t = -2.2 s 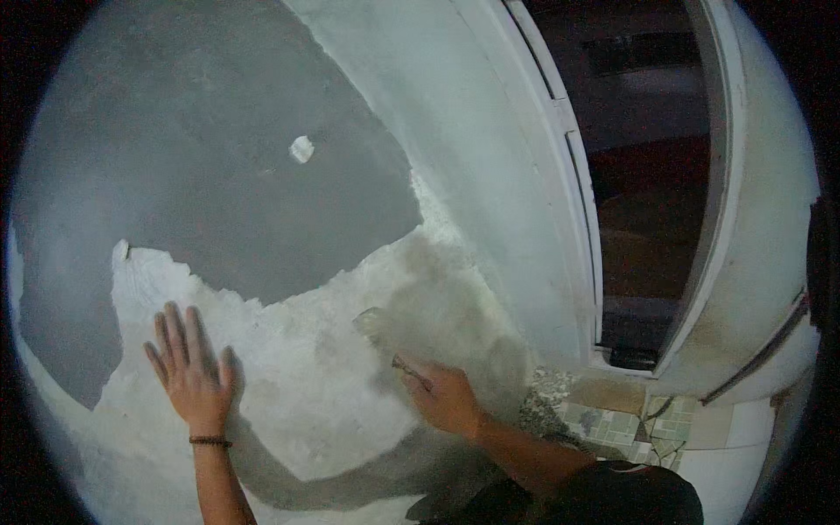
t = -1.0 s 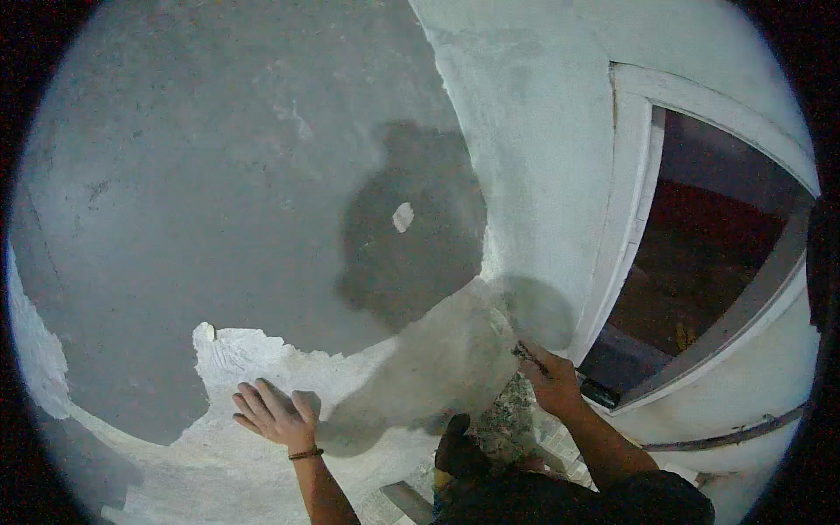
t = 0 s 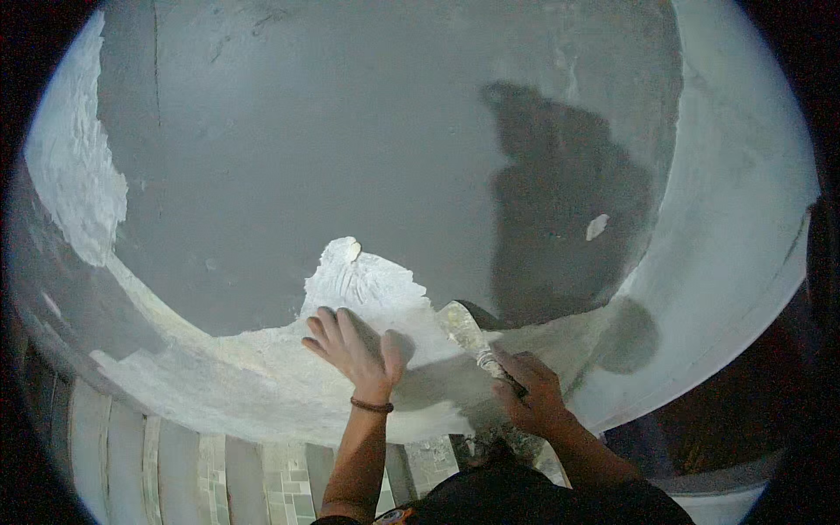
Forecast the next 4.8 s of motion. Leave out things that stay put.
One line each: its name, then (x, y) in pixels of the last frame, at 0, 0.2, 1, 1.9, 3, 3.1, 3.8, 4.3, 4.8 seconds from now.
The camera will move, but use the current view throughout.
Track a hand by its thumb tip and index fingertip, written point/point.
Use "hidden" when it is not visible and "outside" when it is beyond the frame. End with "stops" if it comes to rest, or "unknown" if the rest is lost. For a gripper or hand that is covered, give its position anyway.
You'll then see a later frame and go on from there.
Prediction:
metal paint scraper with dark handle: (482, 352) (483, 353) (478, 347) (485, 349) (475, 344) (471, 341) (488, 340) (487, 339) (480, 332)
left hand: (383, 329)/(335, 305) (392, 330)/(338, 310) (391, 331)/(340, 310) (393, 330)/(341, 310) (395, 328)/(351, 308) stops
right hand: (502, 381)/(496, 347) (501, 379)/(494, 352) (499, 373)/(490, 348) (502, 375)/(496, 350) (494, 368)/(487, 342) (496, 369)/(489, 341) (500, 366)/(493, 335) (507, 368)/(500, 342) (504, 362)/(498, 334)

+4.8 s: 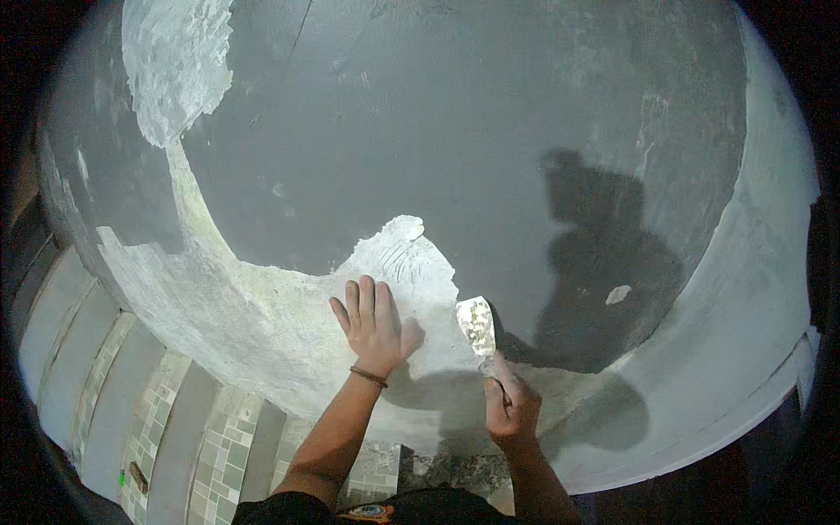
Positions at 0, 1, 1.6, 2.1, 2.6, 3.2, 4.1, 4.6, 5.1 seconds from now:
metal paint scraper with dark handle: (484, 352) (470, 370) (469, 362) (473, 357) (475, 356) (481, 353) (488, 339) (506, 334) (509, 338)
right hand: (495, 386)/(499, 360) (472, 397)/(478, 368) (474, 393)/(480, 361) (476, 388)/(481, 357) (480, 382)/(488, 350) (486, 379)/(492, 348) (497, 369)/(497, 343) (514, 358)/(514, 332) (521, 364)/(522, 335)

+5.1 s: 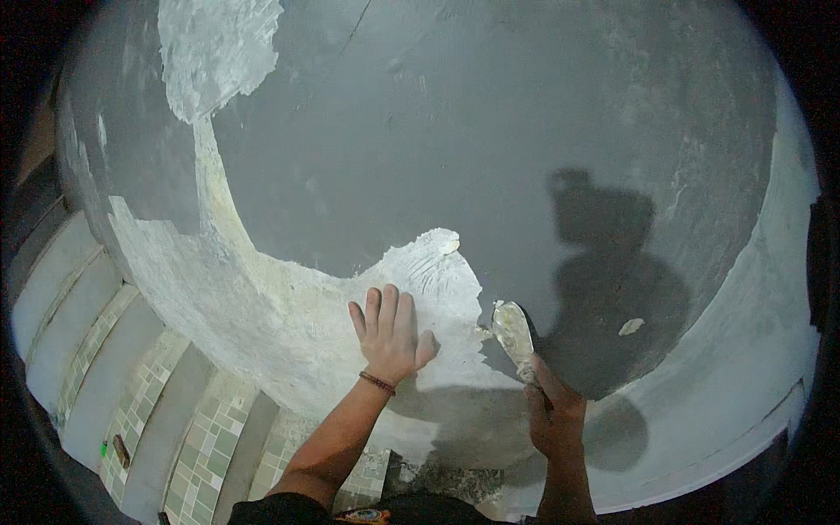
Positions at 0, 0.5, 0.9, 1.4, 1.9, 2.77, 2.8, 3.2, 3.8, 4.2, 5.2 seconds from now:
metal paint scraper with dark handle: (522, 358) (509, 356) (501, 358) (500, 361) (500, 357) (498, 359) (496, 356) (494, 354) (490, 359) (479, 347) (501, 354)
right hand: (531, 385)/(535, 357) (515, 386)/(517, 359) (507, 388)/(511, 358) (499, 387)/(506, 355) (498, 385)/(504, 355) (492, 385)/(502, 358) (492, 384)/(502, 357) (492, 381)/(502, 351) (489, 381)/(499, 350) (485, 378)/(492, 349) (495, 383)/(505, 350)

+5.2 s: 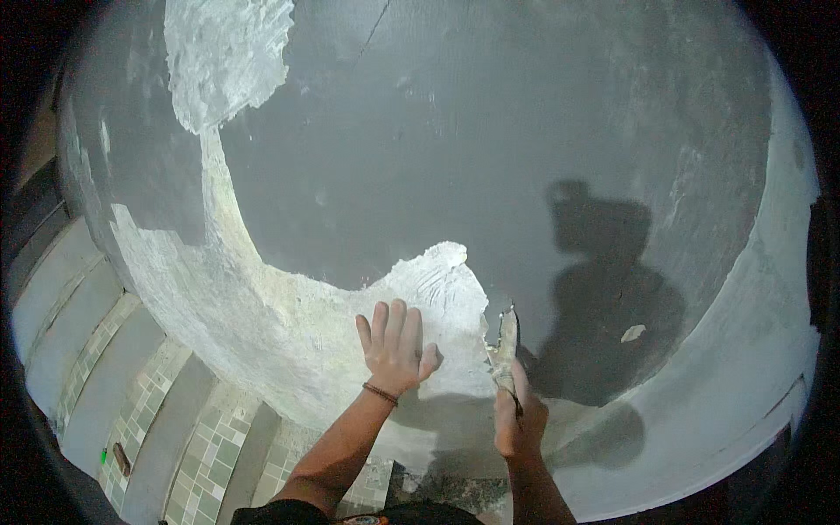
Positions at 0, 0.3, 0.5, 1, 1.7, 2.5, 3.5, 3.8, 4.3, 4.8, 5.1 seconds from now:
metal paint scraper with dark handle: (505, 364) (505, 367) (502, 366) (503, 362) (507, 361) (524, 387) (498, 375) stops
left hand: (429, 343)/(410, 312) (428, 343)/(406, 306) (423, 344)/(405, 311) (420, 343)/(400, 307) (422, 343)/(401, 305) (437, 362)/(423, 311) (501, 365)/(506, 372) (500, 365)/(502, 375) (503, 364)/(506, 373) (500, 365)/(502, 379) (503, 363)/(506, 371)
right hand: (500, 392)/(509, 360) (501, 395)/(509, 366) (502, 398)/(508, 372) (503, 396)/(512, 371) (506, 397)/(516, 366) (514, 426)/(538, 390) (494, 413)/(508, 377) stops

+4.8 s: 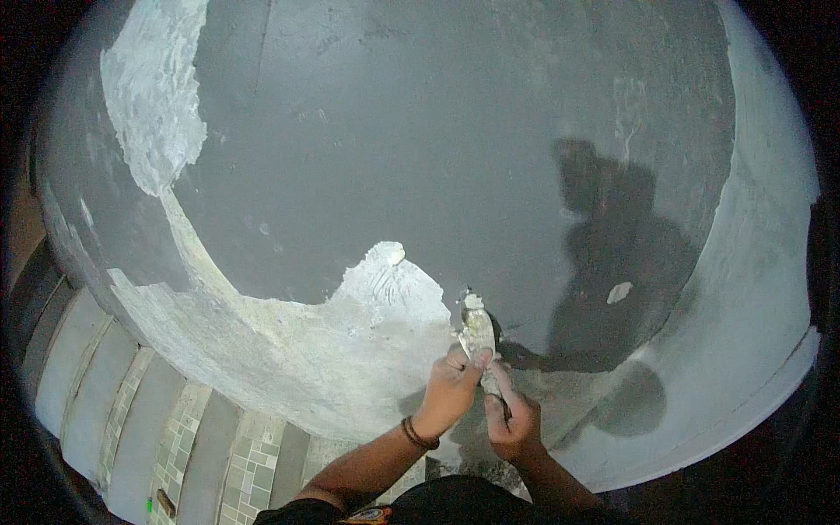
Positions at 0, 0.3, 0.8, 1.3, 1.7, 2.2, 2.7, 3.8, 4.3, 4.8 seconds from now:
left hand: (484, 350)/(491, 362) (485, 347)/(493, 354) (487, 340)/(495, 356) (486, 334)/(497, 350) (483, 333)/(495, 345) (478, 328)/(492, 338) (475, 329)/(490, 337) (486, 334)/(496, 344) (487, 340)/(497, 349) (492, 347)/(498, 354)
right hand: (493, 396)/(496, 356) (490, 397)/(494, 360) (493, 389)/(497, 350) (492, 384)/(498, 341) (491, 381)/(496, 340) (488, 378)/(492, 337) (484, 380)/(487, 340) (490, 382)/(496, 343) (493, 388)/(500, 350) (494, 392)/(503, 355)

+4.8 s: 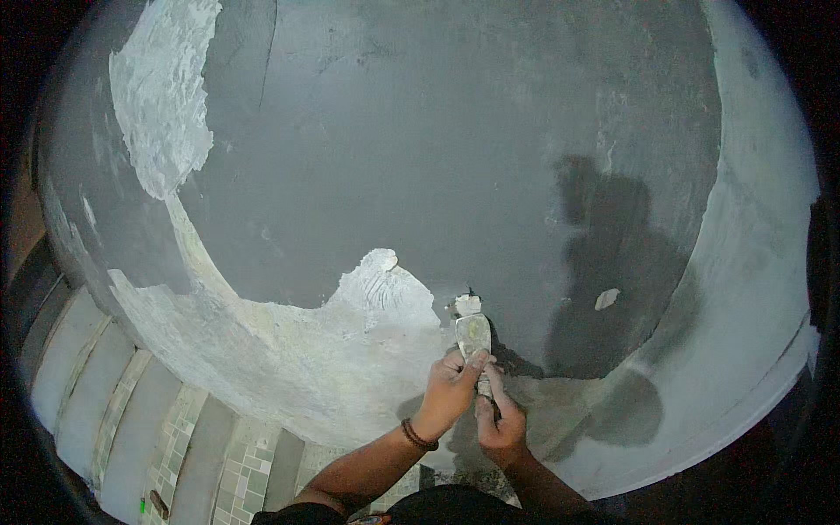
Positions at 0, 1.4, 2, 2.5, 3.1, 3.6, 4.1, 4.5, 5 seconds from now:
metal paint scraper with dark handle: (479, 365) (482, 366) (487, 368) (489, 368) (492, 365) (495, 356) (494, 350) (493, 355) (491, 346)
left hand: (482, 353)/(489, 360) (485, 350)/(491, 360) (489, 352)/(494, 361) (492, 360)/(495, 370) (496, 352)/(501, 362) (497, 344)/(503, 355) (499, 343)/(506, 353) stops
right hand: (484, 397)/(493, 360) (483, 401)/(491, 365) (490, 396)/(501, 360) (491, 403)/(500, 368) (497, 397)/(505, 362) (498, 391)/(505, 355) (499, 388)/(507, 351) (497, 389)/(506, 349) (493, 392)/(500, 355)

